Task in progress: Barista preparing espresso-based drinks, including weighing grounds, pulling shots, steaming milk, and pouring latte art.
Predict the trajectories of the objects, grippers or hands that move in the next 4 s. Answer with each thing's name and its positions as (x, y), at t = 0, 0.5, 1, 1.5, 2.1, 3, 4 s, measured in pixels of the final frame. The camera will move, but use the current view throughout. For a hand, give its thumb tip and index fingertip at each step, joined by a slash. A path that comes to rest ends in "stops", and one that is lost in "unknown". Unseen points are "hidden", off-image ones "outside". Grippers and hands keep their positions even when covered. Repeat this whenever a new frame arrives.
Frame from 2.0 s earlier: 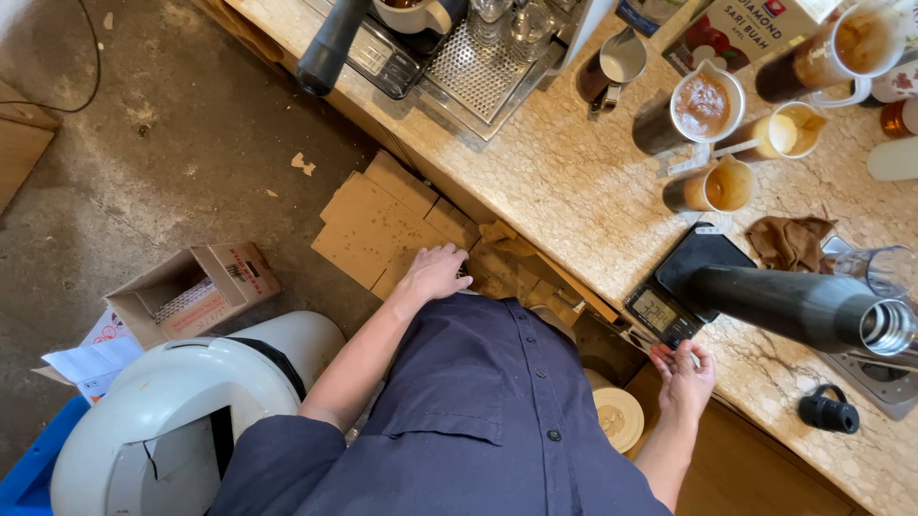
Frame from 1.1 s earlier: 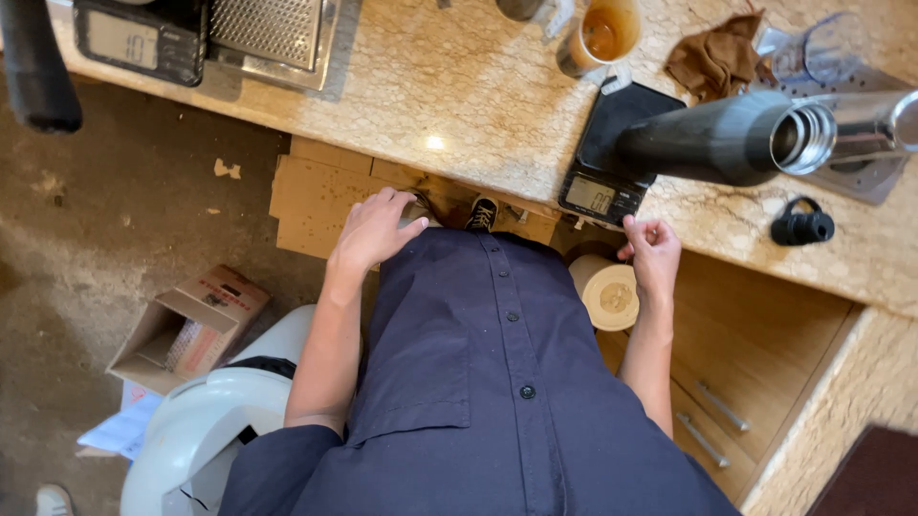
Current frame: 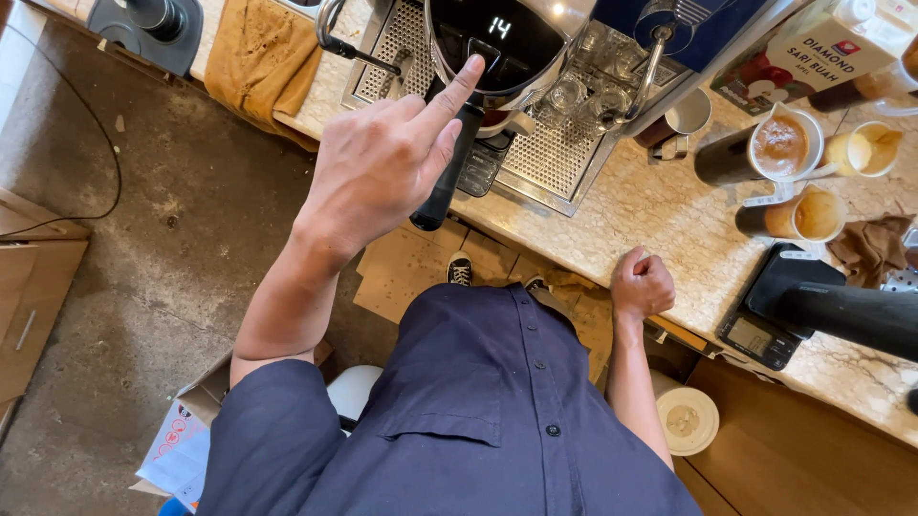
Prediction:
left hand: (454, 128)/(474, 60) (455, 122)/(480, 60) (461, 115)/(484, 56) (454, 117)/(484, 55) (451, 115)/(485, 53) (456, 114)/(489, 53) (489, 196)/(416, 119)
right hand: (644, 249)/(634, 274) (645, 249)/(634, 273) (646, 253)/(635, 275) (646, 254)/(635, 276) (648, 254)/(634, 275) (649, 256)/(636, 276) (524, 126)/(522, 125)

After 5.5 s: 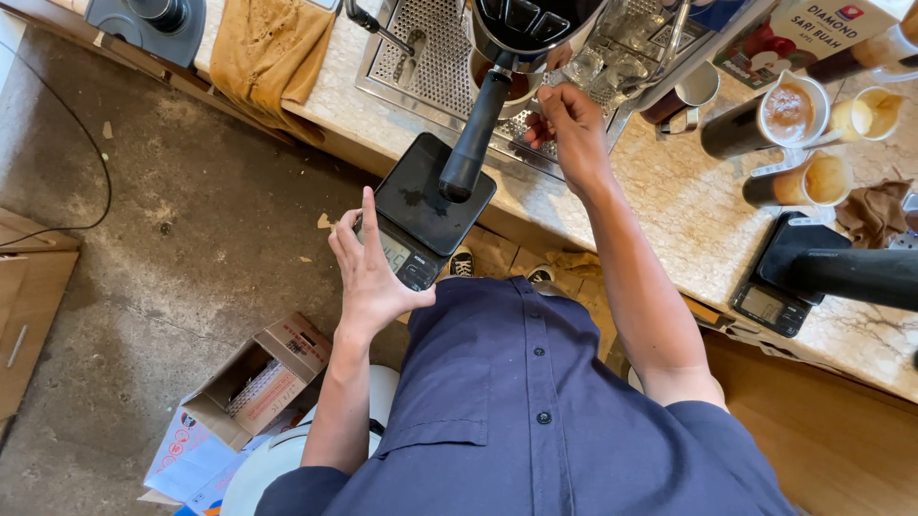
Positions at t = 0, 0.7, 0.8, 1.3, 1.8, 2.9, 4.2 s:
white espresso cup: (509, 80) (641, 190) (673, 213) (738, 239) (739, 243) (769, 253) hidden
black digital scale: (423, 209) (500, 249) (524, 255) (624, 241) (652, 203) (645, 209) (645, 209)
left hand: (441, 284)/(364, 190) (468, 322)/(464, 205) (484, 320)/(495, 209) (591, 303)/(604, 207) (668, 263)/(634, 205) (760, 275)/(817, 215) (782, 374)/(793, 326)
right hand: (544, 92)/(541, 116) (664, 224)/(647, 233) (690, 248)/(672, 256) (743, 269)/(723, 276) (753, 271)/(735, 274) (828, 364)/(815, 368) outside

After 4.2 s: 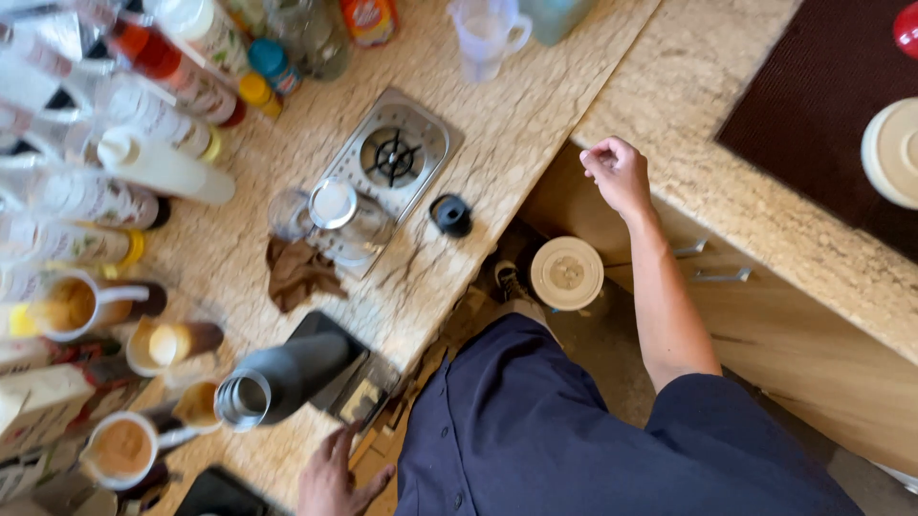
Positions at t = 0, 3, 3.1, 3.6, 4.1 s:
large translucent plastic pitcher: hidden (394, 274) (365, 295) (533, 206) (539, 93)
left hand: (390, 466)/(358, 420) (283, 444)/(297, 429) (284, 445)/(297, 431) (308, 463)/(323, 452) (434, 332)/(443, 358)
right hand: (584, 155)/(590, 161) (438, 238)/(432, 222) (394, 271)/(381, 233) (655, 192)/(627, 167) (601, 128)/(602, 115)

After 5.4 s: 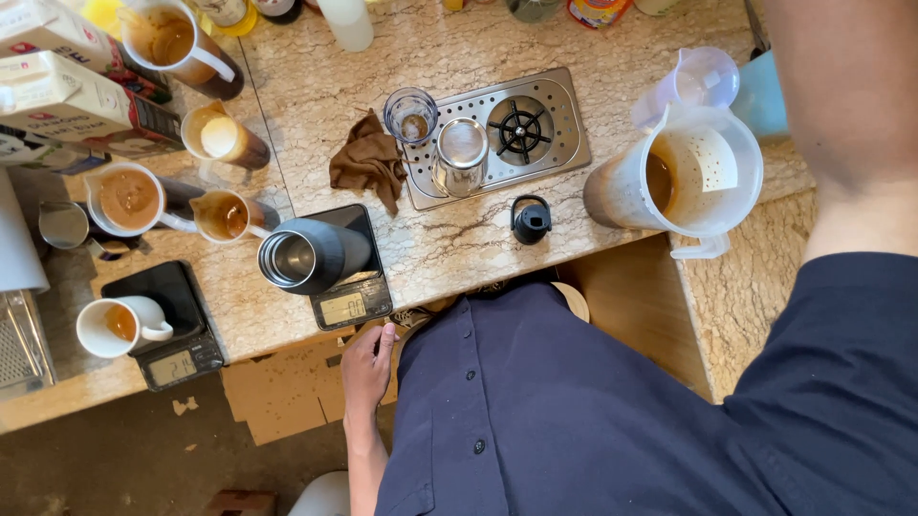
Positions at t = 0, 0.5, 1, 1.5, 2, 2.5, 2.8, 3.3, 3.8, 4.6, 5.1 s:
large translucent plastic pitcher: (677, 175) (677, 175) (677, 175) (677, 175) (684, 195) (677, 195) (680, 192) stops
twisted metal bar spoon: hidden hidden outside (722, 225) (705, 220) (679, 200) (695, 207) (713, 198) (710, 195) (694, 169) (712, 192)
left hand: (389, 322)/(397, 343) (421, 321)/(420, 334) (511, 305)/(498, 316) (627, 272)/(601, 205) (622, 244)/(583, 182) stops

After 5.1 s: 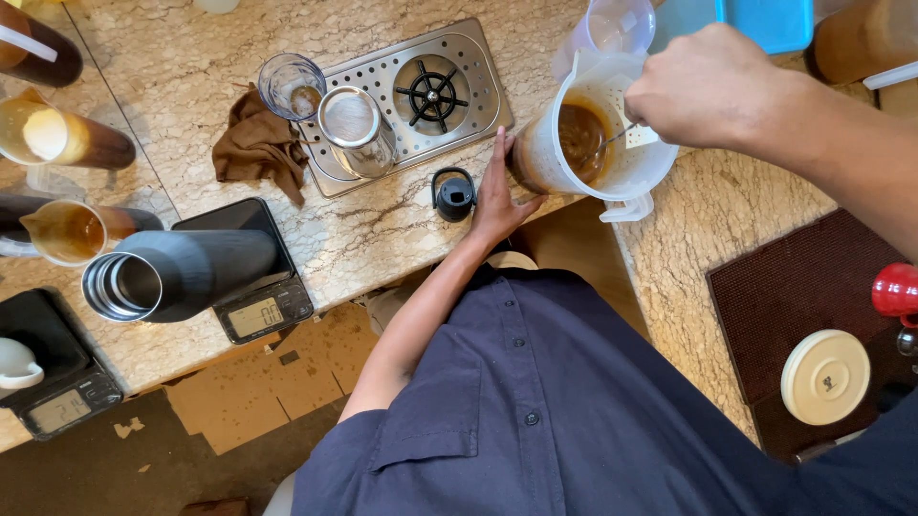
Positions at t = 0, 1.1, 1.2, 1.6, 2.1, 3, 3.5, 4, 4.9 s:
large translucent plastic pitcher: (598, 130) (601, 133) (601, 132) (607, 133) (610, 133) hidden hidden (351, 211) (329, 191)
twisted metal bar spoon: (622, 130) (631, 113) (626, 134) (640, 182) (632, 176) hidden hidden (341, 216) (325, 186)
left hand: (548, 195)/(498, 130) (548, 197)/(499, 131) (548, 196)/(500, 131) (548, 200)/(511, 131) (521, 278)/(523, 222) (217, 360)/(212, 363) (169, 301)/(176, 318) (154, 309)/(167, 324) (152, 313)/(164, 327)
right hand: (687, 103)/(675, 126) (694, 94)/(680, 113) (656, 116)/(649, 114) (673, 163)/(682, 205) (648, 166)/(637, 195) unknown

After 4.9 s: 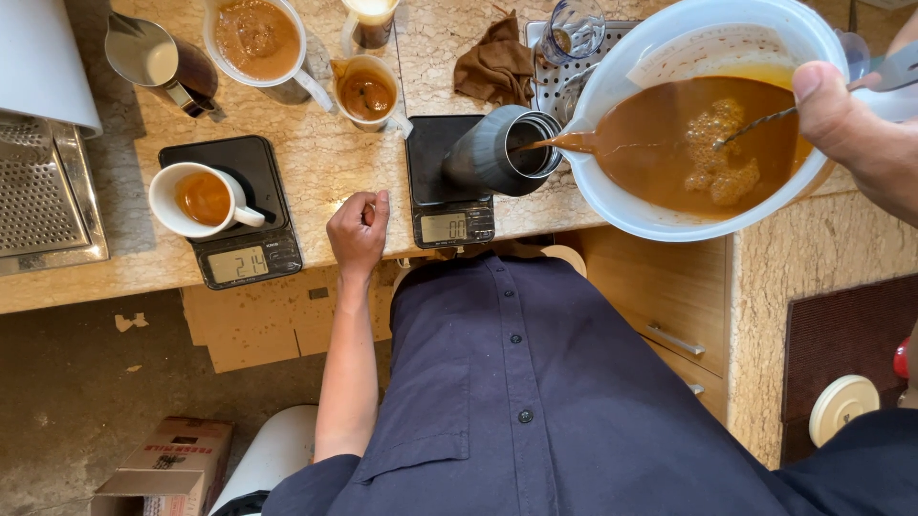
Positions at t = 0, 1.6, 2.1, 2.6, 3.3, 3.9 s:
large translucent plastic pitcher: (710, 123) (726, 129) (734, 126) (728, 126) (721, 126) (715, 128)
twisted metal bar spoon: (786, 113) (794, 117) (805, 113) (798, 113) (789, 114) (786, 113)
left hand: (382, 195)/(380, 212) (356, 214)/(371, 214) (356, 206)/(370, 209) stops
right hand: (800, 72)/(796, 88) (815, 66)/(800, 44) (839, 53)/(856, 102) unknown

